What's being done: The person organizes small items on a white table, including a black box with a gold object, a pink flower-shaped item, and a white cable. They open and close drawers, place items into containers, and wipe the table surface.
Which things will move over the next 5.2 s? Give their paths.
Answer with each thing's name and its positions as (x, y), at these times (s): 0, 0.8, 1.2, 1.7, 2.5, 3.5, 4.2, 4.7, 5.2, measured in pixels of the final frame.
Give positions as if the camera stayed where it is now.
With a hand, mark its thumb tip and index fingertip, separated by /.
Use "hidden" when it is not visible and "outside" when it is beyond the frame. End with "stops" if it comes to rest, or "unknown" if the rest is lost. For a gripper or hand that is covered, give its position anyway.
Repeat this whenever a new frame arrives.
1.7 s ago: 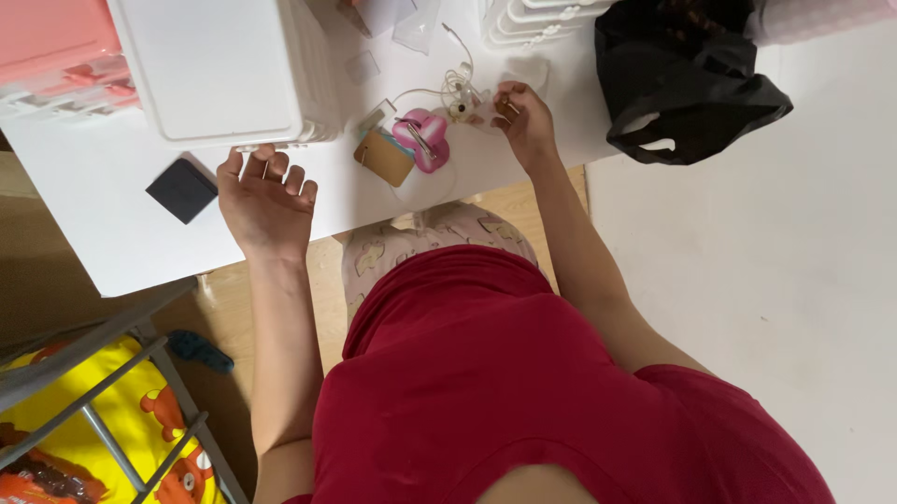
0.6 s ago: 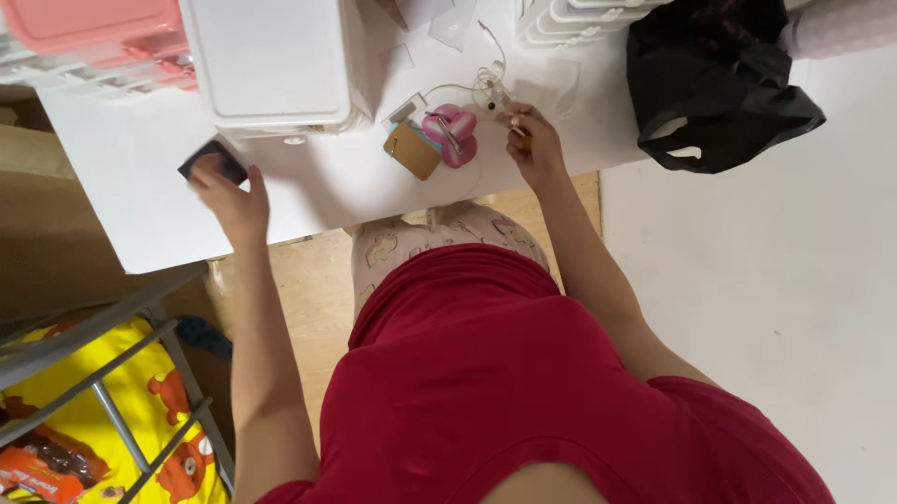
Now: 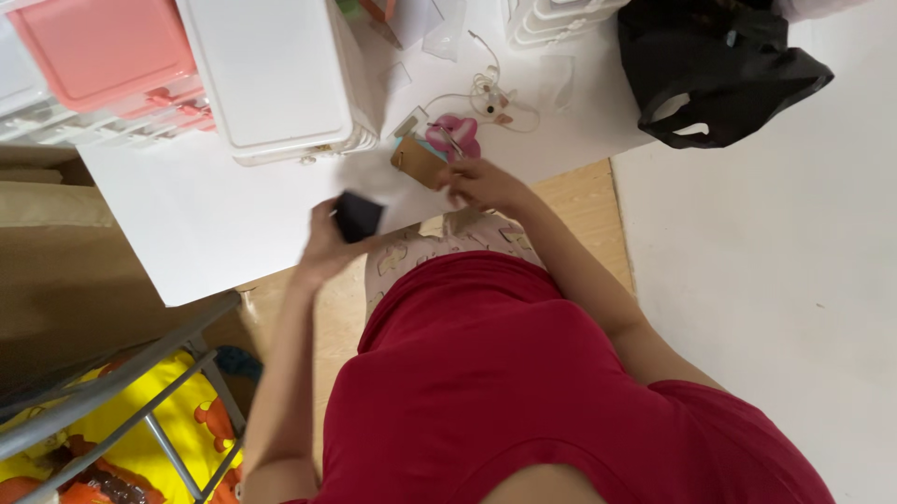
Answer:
black square jewelry box: (357, 217) (424, 162) (448, 179) (408, 147) (410, 150) (414, 150) (421, 149) (429, 154) (423, 159)
gold ring: hidden hidden hidden hidden hidden hidden (455, 157) (440, 178) (434, 190)
left hand: (386, 247)/(335, 205) (362, 156)/(403, 115) (386, 141)/(459, 135) (337, 120)/(413, 84) (328, 121)/(396, 77) (335, 122)/(400, 72) (337, 124)/(403, 71) (346, 125)/(413, 70) (348, 131)/(410, 79)
right hand: (449, 178)/(444, 192) (454, 158)/(468, 140) (464, 157)/(458, 144) (453, 180)/(447, 157) (475, 147)/(484, 168) (459, 194)/(464, 168) (464, 177)/(471, 164) (466, 203)/(463, 175) (460, 217)/(446, 183)

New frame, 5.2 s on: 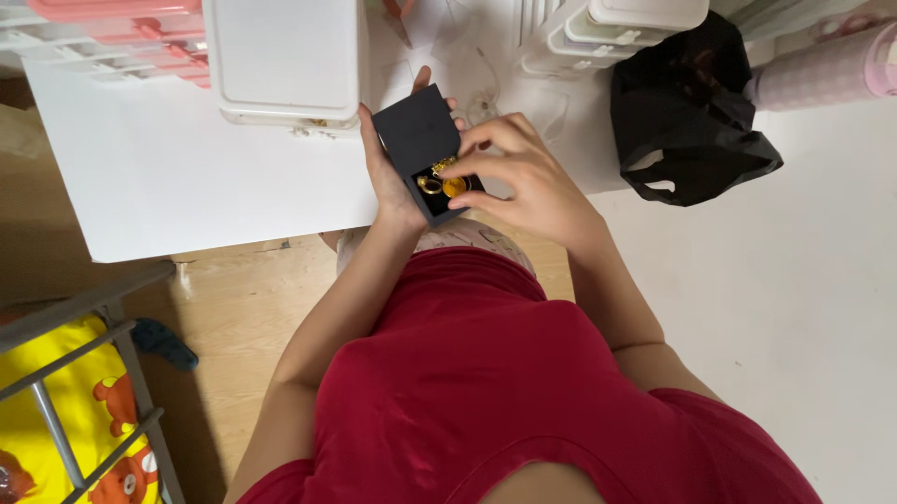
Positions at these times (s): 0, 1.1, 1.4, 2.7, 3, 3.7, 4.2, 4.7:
black square jewelry box: (426, 151) (402, 176) (403, 155) (295, 125) (297, 123) hidden hidden hidden
clear drawer of the tall white organizer: (287, 122) (287, 122) (253, 104) (270, 136) (279, 135) (274, 103) (259, 104) (259, 104)
left hand: (355, 108)/(425, 72) (320, 138)/(388, 136) (274, 115)/(309, 118) (305, 180)/(319, 169) (307, 177)/(318, 168) (289, 120)/(317, 114) (308, 147)/(323, 170) (406, 172)/(422, 174)
right hand: (454, 214)/(447, 179) (400, 230)/(398, 141) (393, 214)/(405, 119) (296, 168)/(306, 127) (299, 161)/(305, 119) (414, 103)/(419, 78) (488, 135)/(486, 148) (475, 119)/(477, 114)

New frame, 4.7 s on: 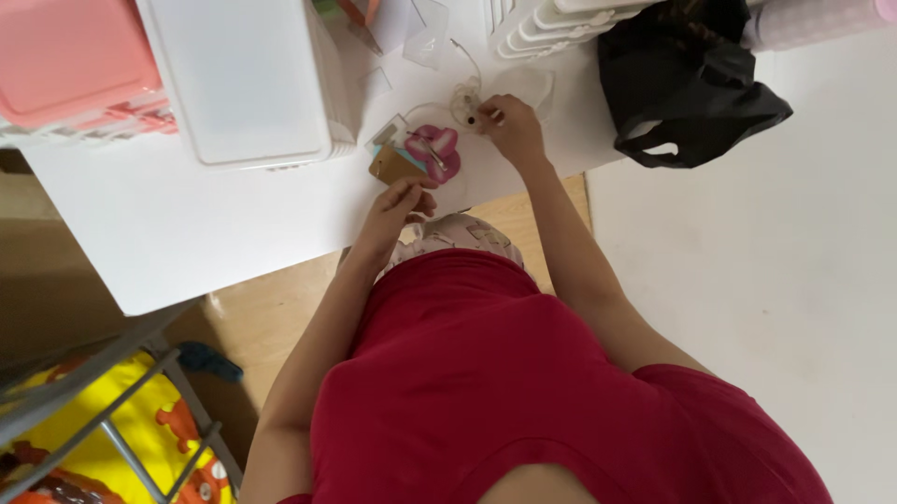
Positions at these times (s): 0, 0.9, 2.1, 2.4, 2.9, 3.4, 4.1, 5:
small white and black trinket: (472, 120) (480, 124) (458, 165) (487, 171) hidden hidden hidden hidden
left hand: (416, 189)/(432, 188) (410, 176)/(424, 170) (447, 170)/(452, 153) (482, 177)/(485, 158) (493, 194)/(503, 189) (492, 192)/(497, 186) (445, 212)/(450, 200) (431, 95)/(431, 91)
right hand: (480, 117)/(481, 111) (488, 124)/(475, 116) (476, 158)/(465, 173) (495, 169)/(484, 172) (703, 73)/(707, 79) (682, 125)/(671, 135) (464, 103)/(465, 72) (451, 87)/(446, 79)

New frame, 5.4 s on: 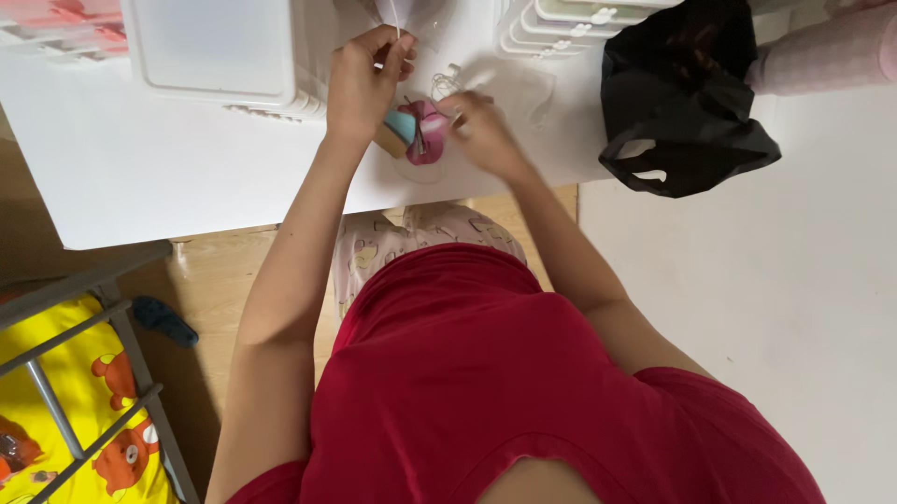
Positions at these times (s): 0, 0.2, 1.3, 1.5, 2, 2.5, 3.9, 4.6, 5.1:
pink orchid hair clip: (425, 132) (423, 131) (463, 146) (429, 152) (307, 176) (228, 142) (149, 65) (107, 48) (94, 28)
white cable: (398, 34) (404, 25) (405, 76) stops
clear drawer of the small white organizer: hidden hidden hidden hidden (95, 36) (169, 58) (148, 77) (141, 73) (133, 54)
left hand: (409, 37)/(410, 48) (417, 28)/(418, 41) (449, 147)/(438, 124) (423, 157)/(416, 147) (285, 188)/(293, 177) (140, 50)/(177, 53) (187, 118)/(195, 121) (185, 128)/(190, 133) (162, 86)/(169, 88)
right hand: (440, 122)/(438, 101) (422, 149)/(428, 103) (474, 154)/(458, 123) (455, 141)/(434, 122) (312, 174)/(311, 160) (256, 134)/(254, 123) (219, 94)/(223, 93) (166, 122)/(143, 84) (148, 86)/(138, 49)

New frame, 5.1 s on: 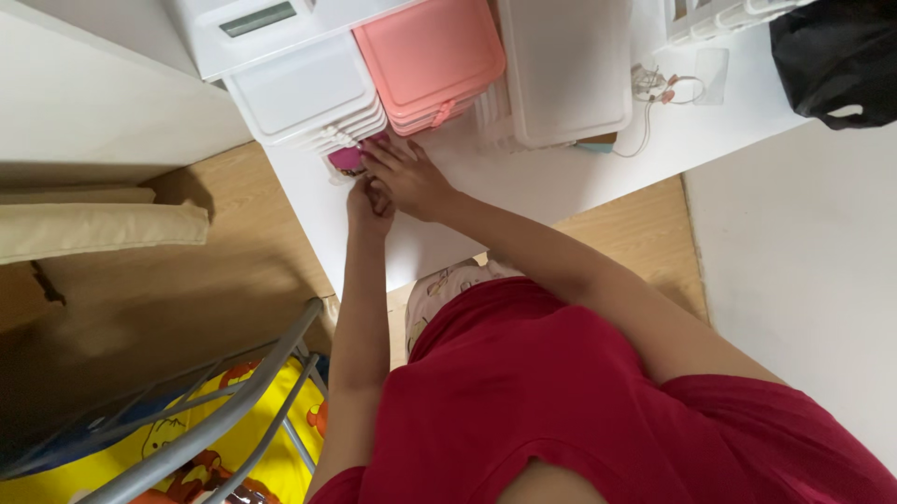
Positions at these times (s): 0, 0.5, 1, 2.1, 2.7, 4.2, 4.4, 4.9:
brown ring-bound flashcards: (597, 141) (597, 141) (597, 141) (588, 136) (699, 123) outside (887, 119) (836, 122)
clear drawer with yellow items and tape: hidden hidden hidden (696, 43) (709, 41) (814, 93) stops
left hand: (365, 176)/(373, 177) (359, 162)/(369, 165) (357, 150)/(369, 150) (558, 154)/(543, 139) (638, 135)/(626, 129) (786, 147)/(779, 139) (782, 138)/(773, 121) (750, 168)/(760, 143)
right hand: (376, 184)/(364, 156) (378, 180)/(354, 144) (424, 202)/(413, 190) (579, 166)/(579, 120) (722, 42)/(738, 29) (851, 126)/(833, 91) (842, 120)/(848, 74) (788, 122)/(802, 85)

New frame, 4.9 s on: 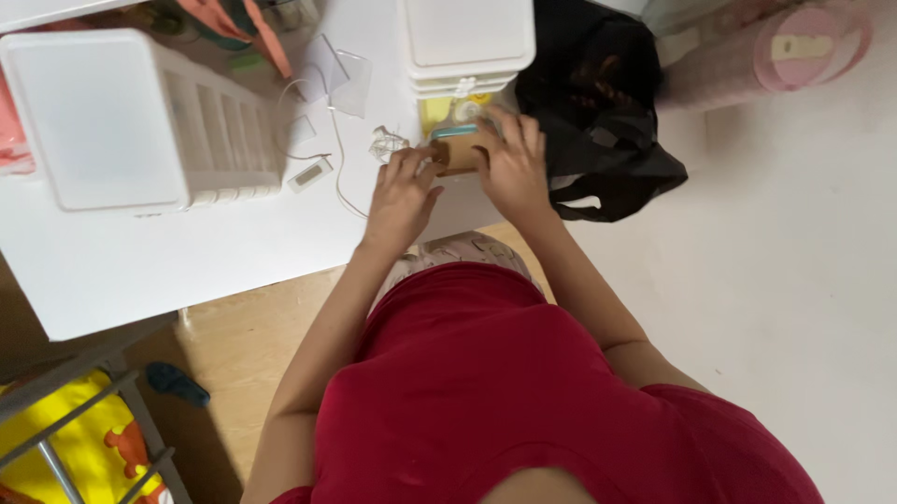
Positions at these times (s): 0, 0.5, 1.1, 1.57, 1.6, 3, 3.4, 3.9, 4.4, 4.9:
brown ring-bound flashcards: (460, 150) (451, 137) (446, 78) hidden hidden hidden hidden hidden hidden hidden
clear drawer with yellow items and tape: (462, 129) (462, 129) (455, 85) (448, 83) (448, 83) (448, 83) hidden hidden hidden hidden
lilac sticky note pad: (321, 67) (321, 67) (321, 67) (322, 44) (321, 41) (336, 110) (388, 136) (458, 119) (464, 104) (472, 93)
clear drawer with green sticky notes: (464, 90) (464, 90) (464, 90) (464, 90) (464, 90) (457, 64) (461, 95) (456, 113) (465, 105) (469, 98)
left hand: (438, 192)/(440, 167) (429, 171)/(438, 156) (403, 148)/(405, 130) (334, 87)/(335, 58) (332, 83)/(333, 51) (316, 126)/(311, 112) (360, 158)/(366, 140) (428, 144)/(442, 123) (451, 143)/(456, 105) (472, 115)/(473, 102)
right hand: (472, 152)/(476, 119) (480, 174)/(479, 136) (478, 84)/(493, 90) (439, 108)/(453, 118) (434, 118)/(447, 124) (466, 69)/(446, 75) (470, 135)/(456, 144) (469, 160)/(450, 169) (478, 147)/(463, 153) (478, 136)/(466, 146)

